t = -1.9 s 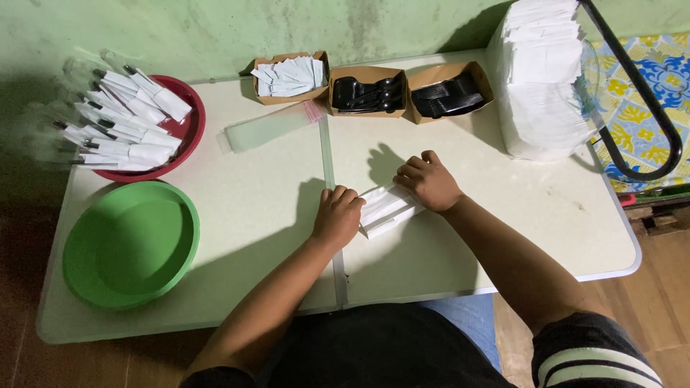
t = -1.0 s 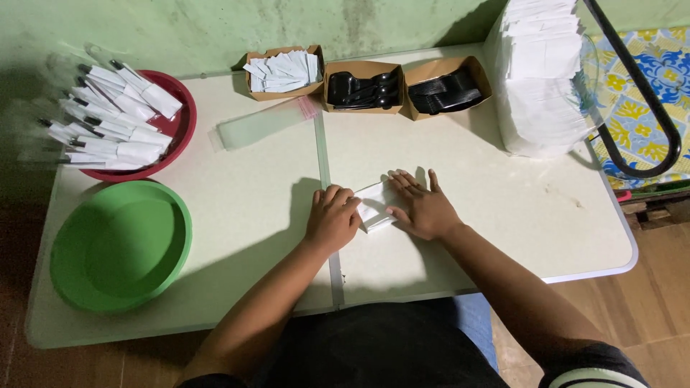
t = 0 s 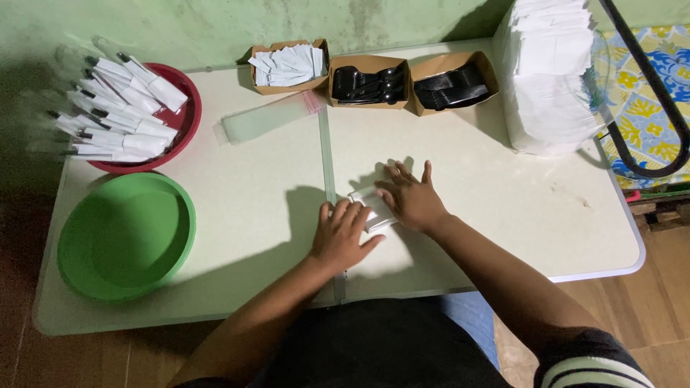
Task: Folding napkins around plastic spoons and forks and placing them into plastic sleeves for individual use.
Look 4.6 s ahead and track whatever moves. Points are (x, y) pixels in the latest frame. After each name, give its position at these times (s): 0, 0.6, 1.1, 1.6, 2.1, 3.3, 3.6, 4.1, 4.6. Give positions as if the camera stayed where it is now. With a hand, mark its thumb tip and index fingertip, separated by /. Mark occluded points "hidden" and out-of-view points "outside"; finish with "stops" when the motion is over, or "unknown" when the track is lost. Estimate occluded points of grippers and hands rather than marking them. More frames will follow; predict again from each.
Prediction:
white paper napkin: (374, 208) (382, 210) (383, 214) (383, 216) (378, 218) (374, 221) (371, 229) (386, 238) (390, 235)
left hand: (379, 233)/(369, 208) (362, 225)/(367, 219) (358, 227)/(365, 223) (358, 228)/(368, 220) (360, 228)/(368, 220) (363, 229)/(360, 235) (372, 229)/(373, 226) (358, 240)/(369, 225) (359, 241)/(363, 235)
right hand: (378, 191)/(378, 186) (372, 186)/(371, 182) (381, 197)/(378, 189) (384, 198)/(379, 189) (382, 205)/(378, 200) (384, 229)/(383, 224) (382, 230)/(381, 226) (416, 240)/(412, 234) (427, 242)/(432, 234)

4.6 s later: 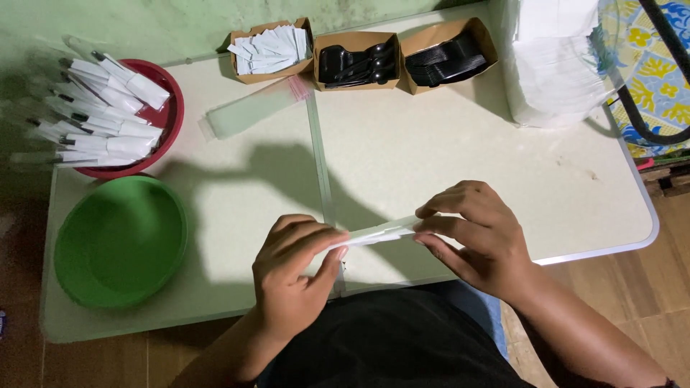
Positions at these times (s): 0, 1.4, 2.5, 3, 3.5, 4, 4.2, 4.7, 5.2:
white paper napkin: (374, 233) (384, 254) (365, 261) (371, 263) (372, 262) (381, 241) (383, 228) (413, 205) (412, 199)
left hand: (341, 241)/(345, 234) (341, 267)/(345, 260) (362, 269)/(355, 255) (367, 261)/(358, 261) (377, 268)/(359, 260) (371, 236)/(366, 237) (368, 234)/(354, 225) (374, 278)/(377, 294) (384, 280)/(407, 224)
right hand: (414, 237)/(419, 229) (444, 253)/(440, 246) (394, 263)/(389, 256) (387, 264)/(380, 262) (391, 264)/(385, 255) (392, 214)/(390, 216) (401, 198)/(401, 196) (446, 165)/(447, 182) (446, 167)/(446, 179)

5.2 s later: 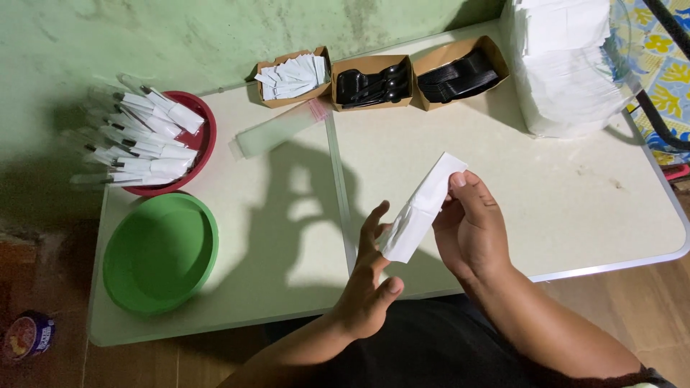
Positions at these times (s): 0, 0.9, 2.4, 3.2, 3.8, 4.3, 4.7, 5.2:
white paper napkin: (423, 208) (406, 205) (405, 207) (375, 227) (368, 228) (358, 210) (333, 184) (353, 199)
black plastic spoon: hidden hidden hidden hidden hidden (365, 108) (381, 207) (382, 217)
left hand: (394, 282)/(418, 232) (386, 239)/(394, 216) (388, 233)/(373, 207) (373, 196)/(382, 202) (355, 195)/(367, 194) (335, 181)/(347, 175) (301, 159)/(316, 146) (328, 176)/(343, 160)
right hand: (454, 177)/(455, 188) (441, 188)/(438, 194) (425, 185)/(430, 186) (377, 203)/(376, 199) (373, 89)/(371, 95) (388, 133)/(390, 124) (406, 232)/(402, 228) (401, 234)/(402, 217)

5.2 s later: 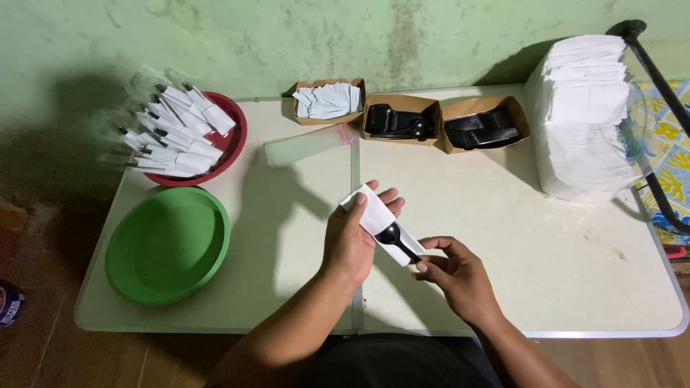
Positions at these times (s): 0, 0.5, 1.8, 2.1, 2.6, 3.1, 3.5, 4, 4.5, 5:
white paper napkin: (381, 223) (396, 239) (398, 231) (394, 231) (389, 233) (374, 202) (382, 210) (385, 216) (393, 223) (419, 228)
black plastic spoon: (401, 245) (414, 254) (423, 262) (419, 264) (411, 267) (407, 235) (415, 244) hidden hidden hidden
black plastic fork: hidden hidden hidden hidden (472, 129) (416, 227) (422, 234) (415, 236) (414, 244) hidden
left hand: (363, 196)/(376, 185) (387, 219)/(401, 205) (378, 221)/(384, 226) (376, 218)/(387, 229) (371, 218)/(376, 223) (357, 193)/(365, 188) (364, 204)/(367, 194) (379, 215)/(375, 202) (389, 217)/(393, 210) (404, 238)/(400, 207)
right hand: (419, 265)/(420, 249) (420, 264)/(421, 244) (419, 203)/(418, 191) (480, 127)/(480, 125) (482, 129)/(480, 122) (429, 235)/(422, 229) (430, 241)/(424, 233) (416, 243)/(422, 241) (408, 250)/(425, 239) (417, 232)/(420, 226)

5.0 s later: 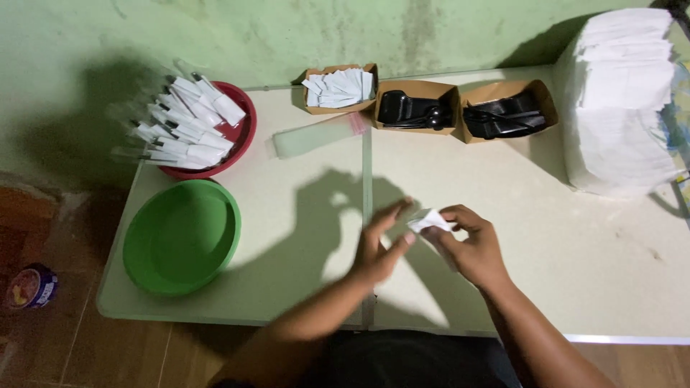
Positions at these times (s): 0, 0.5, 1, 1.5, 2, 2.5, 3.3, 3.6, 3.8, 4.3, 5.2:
white paper napkin: (430, 224) (492, 258) (460, 248) (373, 205) (396, 268) (422, 251) (411, 255) (413, 255) (414, 255) (415, 255) (407, 242)
black plastic spoon: hidden hidden hidden hidden hidden (433, 274) (422, 289) (425, 279) (426, 281) (427, 284) hidden
black plastic fork: hidden hidden hidden hidden hidden (436, 274) (427, 279) (430, 275) (431, 275) (432, 277) (427, 261)
clear plastic sleeve: (320, 136) (321, 134) (321, 140) (336, 204) (360, 251) (344, 223) (367, 221) (369, 221) (375, 218) (381, 219) (374, 216)
left hand: (414, 235)/(410, 203) (317, 151)/(325, 153) (327, 147)/(326, 149) (342, 206)/(344, 208) (358, 228)/(378, 229) (380, 227)/(386, 208) (391, 225)/(393, 205) (391, 224)/(396, 207) (388, 221)/(398, 212) (394, 225)/(399, 216) (390, 226)/(385, 201)
right hand: (428, 229)/(431, 222) (492, 254)/(491, 253) (459, 250)/(458, 246) (379, 199)/(377, 193) (393, 262)/(395, 260) (418, 241)/(414, 243) (400, 235)/(398, 243) (403, 235)/(402, 241) (403, 235)/(401, 239) (401, 237)/(403, 238) (405, 241)/(406, 230)

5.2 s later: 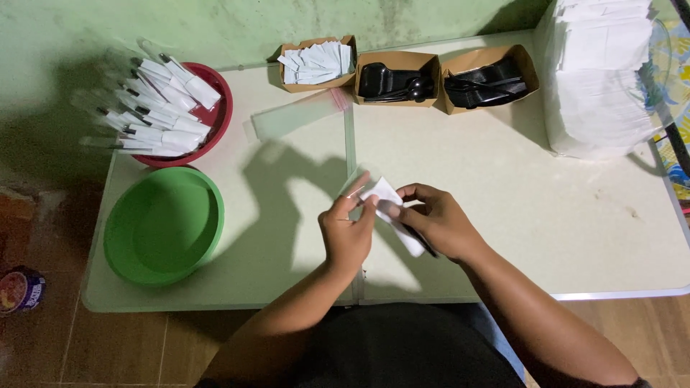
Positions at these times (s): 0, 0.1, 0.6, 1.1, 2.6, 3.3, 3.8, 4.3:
white paper napkin: (391, 214) (380, 205) (379, 202) (380, 202) (381, 200) (368, 190) stops
black plastic fork: (412, 232) (397, 220) (391, 211) (393, 211) (390, 211) (384, 203) stops
clear plastic sleeve: (354, 189) (342, 179) (334, 174) (342, 181) (338, 159) (347, 180) (362, 189) (368, 195)
left hand: (374, 200)/(367, 174) (358, 191)/(347, 167) (356, 186)/(350, 168) (370, 194)/(362, 176) (359, 180)/(361, 159) (351, 179)/(355, 162) (332, 168)/(336, 151) (330, 169)/(323, 150)
right hand: (389, 213)/(390, 203) (394, 220)/(395, 206) (405, 230)/(406, 205) (405, 229)/(409, 205) (400, 231)/(408, 208) (409, 223)/(419, 206) (409, 223)/(424, 206) (410, 220)/(425, 205)

